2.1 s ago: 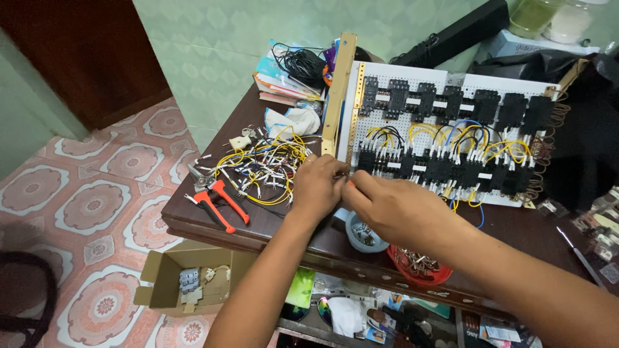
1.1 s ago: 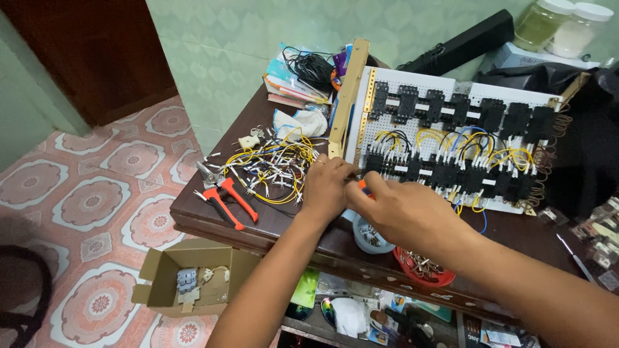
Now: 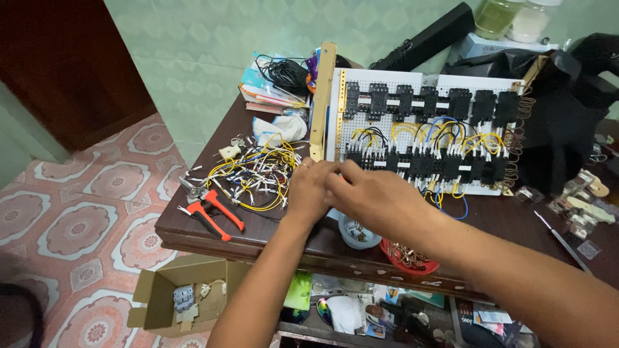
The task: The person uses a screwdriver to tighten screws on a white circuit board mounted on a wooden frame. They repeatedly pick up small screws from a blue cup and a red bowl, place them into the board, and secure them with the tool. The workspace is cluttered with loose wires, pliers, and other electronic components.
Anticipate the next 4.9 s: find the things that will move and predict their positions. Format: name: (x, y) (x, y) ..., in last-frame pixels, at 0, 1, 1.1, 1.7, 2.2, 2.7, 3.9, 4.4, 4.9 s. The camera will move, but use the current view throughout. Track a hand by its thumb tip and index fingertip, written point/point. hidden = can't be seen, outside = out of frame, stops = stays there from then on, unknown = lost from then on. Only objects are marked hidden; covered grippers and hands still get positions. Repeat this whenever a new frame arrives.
orange and blue screwdriver: hidden (401, 201) (412, 189) (498, 183) (501, 184) (503, 184) (510, 184) stops
metal wire loop clip: hidden hidden hidden hidden hidden (342, 165) (323, 165) stops
left hand: (339, 184)/(343, 171) (309, 170)/(320, 154) (310, 167)/(321, 151) (410, 214)/(411, 219) (406, 222)/(408, 218) (363, 167)/(362, 166) (315, 167)/(315, 160) (320, 169)/(318, 165) (322, 169)/(317, 163)
right hand: (340, 194)/(328, 178) (336, 237)/(326, 239) (402, 197)/(395, 178) (477, 167)/(483, 176) (485, 167)/(490, 179) (488, 167)/(488, 180) (493, 166)/(497, 177) stops

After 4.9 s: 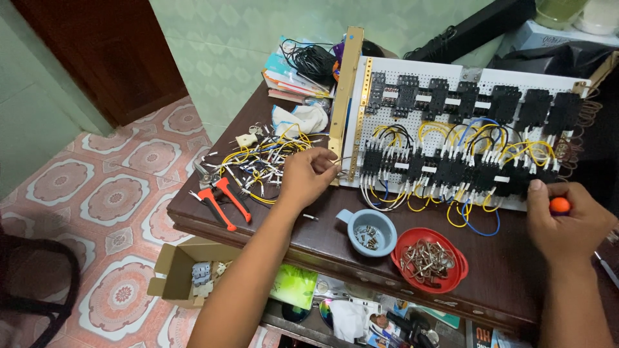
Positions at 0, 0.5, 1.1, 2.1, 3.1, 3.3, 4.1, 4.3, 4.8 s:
orange and blue screwdriver: (559, 205) (558, 204) (558, 204) (534, 195) (384, 188) (383, 190) (374, 205) (364, 202) (357, 203)
right hand: (538, 181)/(544, 197) (537, 181)/(543, 196) (535, 181)/(541, 195) (523, 195)/(549, 194) (370, 189)/(384, 189) (366, 189)/(380, 191) (344, 209)/(353, 193) (342, 209)/(338, 188) (344, 218)/(346, 193)

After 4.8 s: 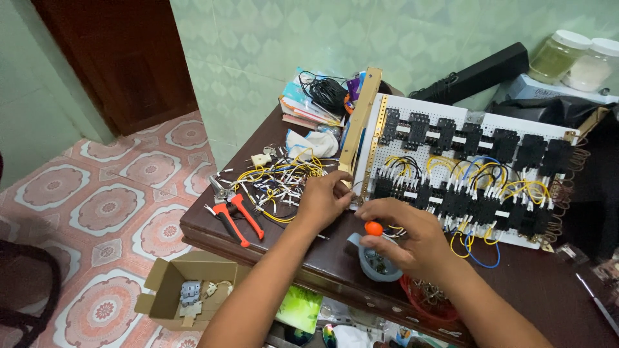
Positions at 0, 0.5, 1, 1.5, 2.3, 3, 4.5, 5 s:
orange and blue screwdriver: (372, 226) (369, 208) (370, 215) (373, 209) (370, 212) (371, 212) stops
right hand: (360, 239)/(362, 216) (360, 230)/(372, 220) (392, 242)/(368, 228) (379, 234)/(368, 217) (385, 234)/(360, 214) (379, 239)/(358, 215) (379, 230)/(366, 208) (382, 230)/(364, 206)

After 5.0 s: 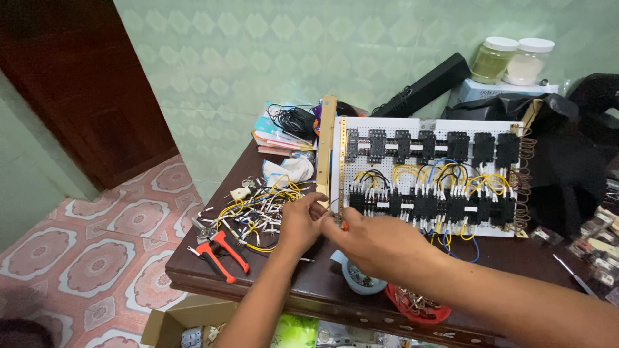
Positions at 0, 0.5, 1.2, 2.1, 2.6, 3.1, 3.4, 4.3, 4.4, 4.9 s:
orange and blue screwdriver: (344, 225) (343, 223) hidden (368, 214) (485, 190) (466, 198) (469, 197) (467, 197) (468, 197) (473, 196)
left hand: (329, 213)/(328, 202) (329, 213)/(327, 200) (331, 213)/(326, 191) (330, 210)/(329, 196) (327, 215)/(331, 210) (333, 219)/(336, 210) (321, 217)/(336, 213) (332, 216)/(331, 212) (330, 210)/(330, 202) (406, 267)/(396, 262)
right hand: (354, 244)/(334, 224) (361, 241)/(332, 226) (348, 239)/(339, 233) (373, 225)/(383, 208) (515, 185)/(518, 192) (485, 190)/(492, 192) (488, 190)/(494, 192) stops

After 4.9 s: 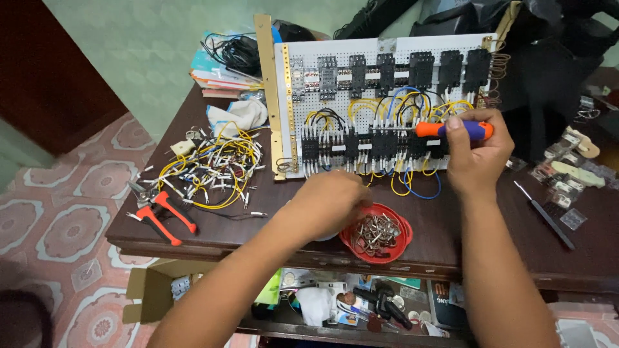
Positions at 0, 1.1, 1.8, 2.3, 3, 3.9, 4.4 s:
orange and blue screwdriver: (435, 130) (430, 133) (428, 133) (426, 135) (425, 135) (348, 199) (361, 186)
metal wire loop clip: hidden hidden hidden (375, 223) (375, 216) (278, 158) (294, 173)
left hand: (363, 212)/(353, 208) (355, 242)/(355, 223) (358, 239)/(375, 232) (351, 226)/(368, 227) (371, 221)/(361, 211) (266, 159)/(272, 147) (291, 173)/(297, 165)
right hand: (456, 119)/(461, 121) (454, 120)/(459, 124) (448, 120)/(456, 123) (446, 121)/(454, 124) (447, 122)/(453, 125) (355, 191)/(358, 180) (378, 171)/(378, 166)

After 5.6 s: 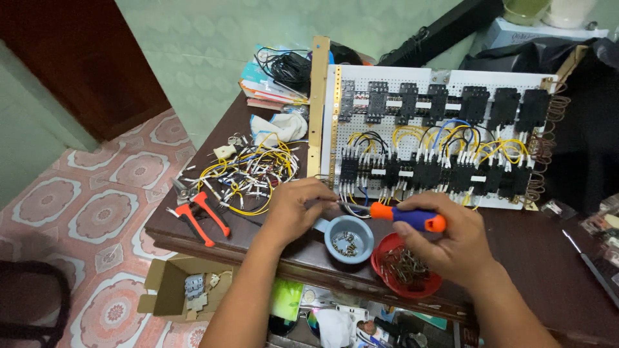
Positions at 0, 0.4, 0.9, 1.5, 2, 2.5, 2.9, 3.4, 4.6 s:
orange and blue screwdriver: (389, 213) (359, 196) (375, 194) (375, 203) (365, 198) (354, 200) (345, 202) (347, 200) (340, 194)
metal wire loop clip: (327, 201) (320, 187) (313, 179) (316, 188) (318, 180) (322, 185) (329, 180) (328, 181) (317, 181)
left hand: (336, 201)/(338, 199) (328, 187)/(333, 183) (318, 178)/(316, 169) (327, 190)/(326, 182) (329, 181)/(328, 175) (331, 183)/(333, 179) (329, 186)/(332, 177) (328, 186)/(333, 176) (293, 177)/(310, 149)
right hand: (401, 220)/(404, 202) (362, 206)/(368, 189) (392, 207)/(403, 185) (391, 218)/(391, 198) (374, 215)/(372, 195) (361, 222)/(358, 196) (351, 217)/(346, 199) (350, 217)/(345, 196) (350, 213)/(337, 203)

